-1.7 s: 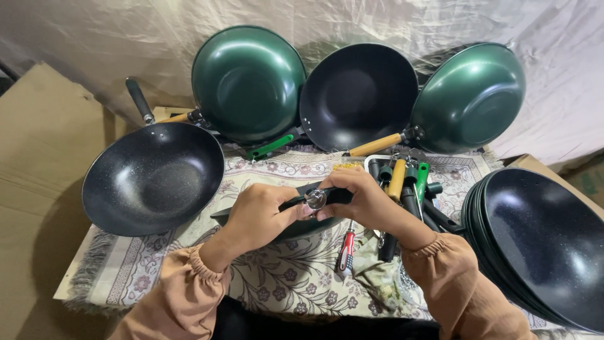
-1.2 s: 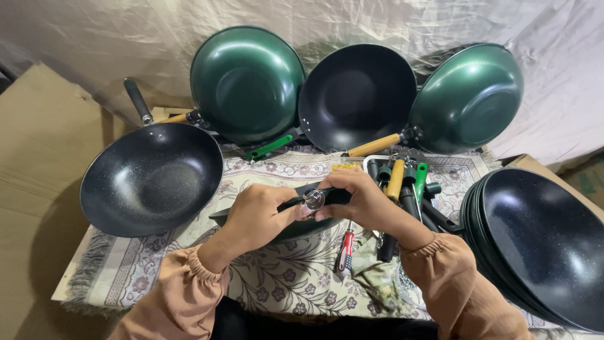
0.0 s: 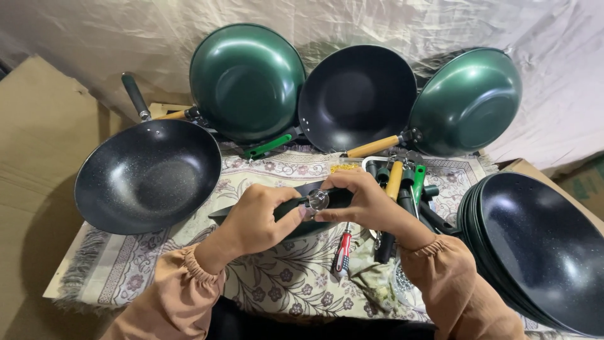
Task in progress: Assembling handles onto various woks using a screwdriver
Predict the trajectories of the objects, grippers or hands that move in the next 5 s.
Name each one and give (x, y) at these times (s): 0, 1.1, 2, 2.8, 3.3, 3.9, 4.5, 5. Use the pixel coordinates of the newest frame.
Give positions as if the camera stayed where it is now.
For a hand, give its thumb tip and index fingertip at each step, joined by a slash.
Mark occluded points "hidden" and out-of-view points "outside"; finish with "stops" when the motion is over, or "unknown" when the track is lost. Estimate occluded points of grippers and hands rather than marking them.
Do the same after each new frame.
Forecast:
left hand: (302, 206)/(300, 213) (303, 204)/(303, 200) (303, 205)/(303, 200) (303, 205)/(302, 201) (300, 208)/(301, 199) (307, 210)/(297, 210) (300, 205)/(290, 204) (305, 209)/(290, 208)
right hand: (317, 215)/(322, 201) (321, 213)/(325, 197) (321, 212)/(323, 197) (321, 214)/(323, 199) (322, 213)/(324, 198) (320, 216)/(322, 201) (327, 202)/(330, 172) (389, 177)/(394, 165)

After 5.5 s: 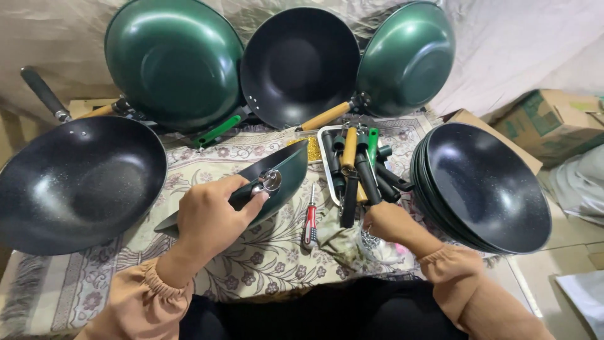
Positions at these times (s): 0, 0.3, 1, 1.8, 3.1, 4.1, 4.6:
dark green wok without a handle: (253, 192) (252, 194) (252, 196) (248, 198) (228, 196) (233, 198) (235, 199)
shiny metal handle bracket: (271, 180) (271, 181) (274, 179) (274, 179) (279, 186) (281, 189) (282, 190)
left hand: (262, 191)/(245, 196) (263, 193)/(246, 196) (262, 192)/(249, 192) (259, 191)/(247, 192) (262, 201)/(251, 191) (261, 200)/(252, 205) (263, 201)/(253, 206)
right hand: (371, 229)/(368, 229) (375, 229)/(370, 232) (371, 226)/(370, 226) (379, 236)/(376, 230) (256, 179)/(255, 179) (268, 200)/(264, 202) (272, 202)/(270, 200)

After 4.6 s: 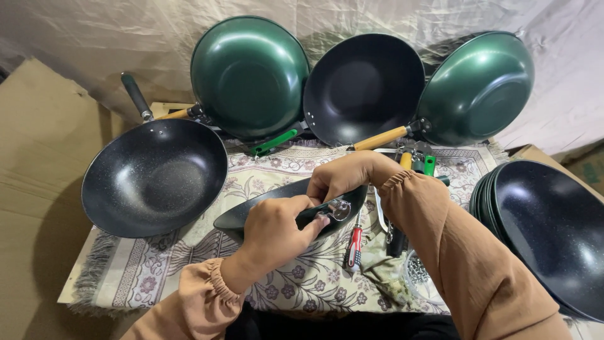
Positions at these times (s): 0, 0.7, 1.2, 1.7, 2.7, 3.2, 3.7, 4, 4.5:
dark green wok without a handle: (291, 211) (291, 211) (291, 211) (291, 210) (292, 209) (289, 213) (299, 219) (301, 214) (306, 208)
shiny metal handle bracket: (340, 210) (340, 210) (340, 211) (340, 211) (339, 208) (337, 208) (349, 203) (348, 206) (351, 201)
left hand: (320, 217)/(309, 221) (321, 219)/(310, 222) (320, 220)/(309, 222) (320, 219)/(309, 223) (320, 217)/(308, 221) (319, 222)/(306, 218) (336, 213)/(323, 209) (336, 218)/(321, 218) (338, 215)/(325, 213)
right hand: (323, 219)/(321, 216) (319, 215)/(320, 214) (317, 215)/(320, 215) (319, 216)/(322, 217) (340, 215)/(313, 199) (333, 213)/(313, 198) (341, 211)/(327, 184) (347, 209)/(338, 183) (348, 205)/(341, 176)

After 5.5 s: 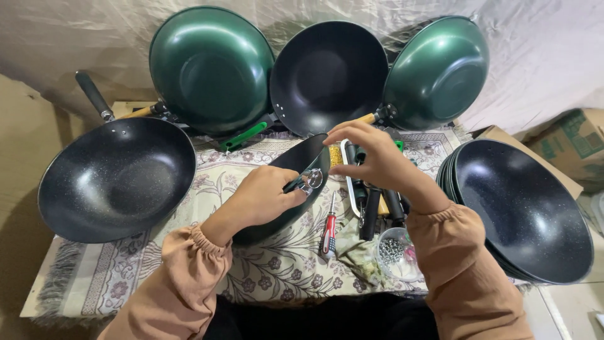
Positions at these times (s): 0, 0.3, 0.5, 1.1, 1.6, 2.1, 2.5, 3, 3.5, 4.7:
right hand: (328, 173)/(327, 143) (360, 157)/(359, 131) (366, 155)/(363, 131) (362, 156)/(360, 136) (380, 153)/(382, 134) (388, 157)/(390, 137) (391, 192)/(389, 173) (402, 257)/(399, 256) (394, 252)/(390, 253) (396, 246)/(397, 248)

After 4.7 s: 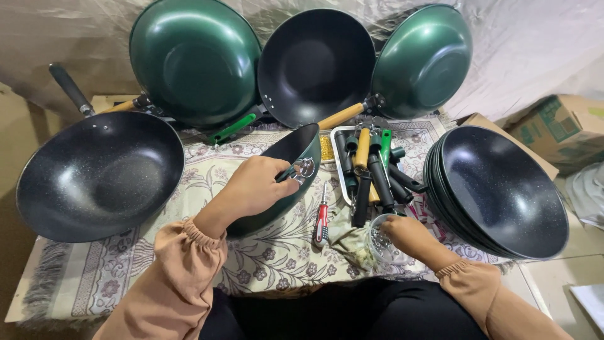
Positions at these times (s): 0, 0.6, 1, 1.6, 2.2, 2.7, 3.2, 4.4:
dark green wok without a handle: (276, 183) (277, 182) (276, 183) (271, 183) (271, 184) (270, 185) (262, 182) (265, 174)
shiny metal handle bracket: (304, 168) (305, 169) (304, 168) (306, 167) (306, 167) (305, 168) (303, 167) (298, 157)
left hand: (294, 179)/(289, 181) (294, 179)/(289, 181) (293, 179)/(288, 180) (296, 180)/(290, 179) (293, 185)/(284, 188) (297, 181)/(289, 180) (296, 181)/(288, 179) (293, 162)/(280, 180)
right hand: (386, 232)/(387, 234) (394, 243)/(396, 245) (396, 250)/(400, 246) (397, 237)/(399, 239) (405, 250)/(403, 246) (398, 241)/(395, 236) (367, 201)/(367, 190) (296, 174)/(297, 166)

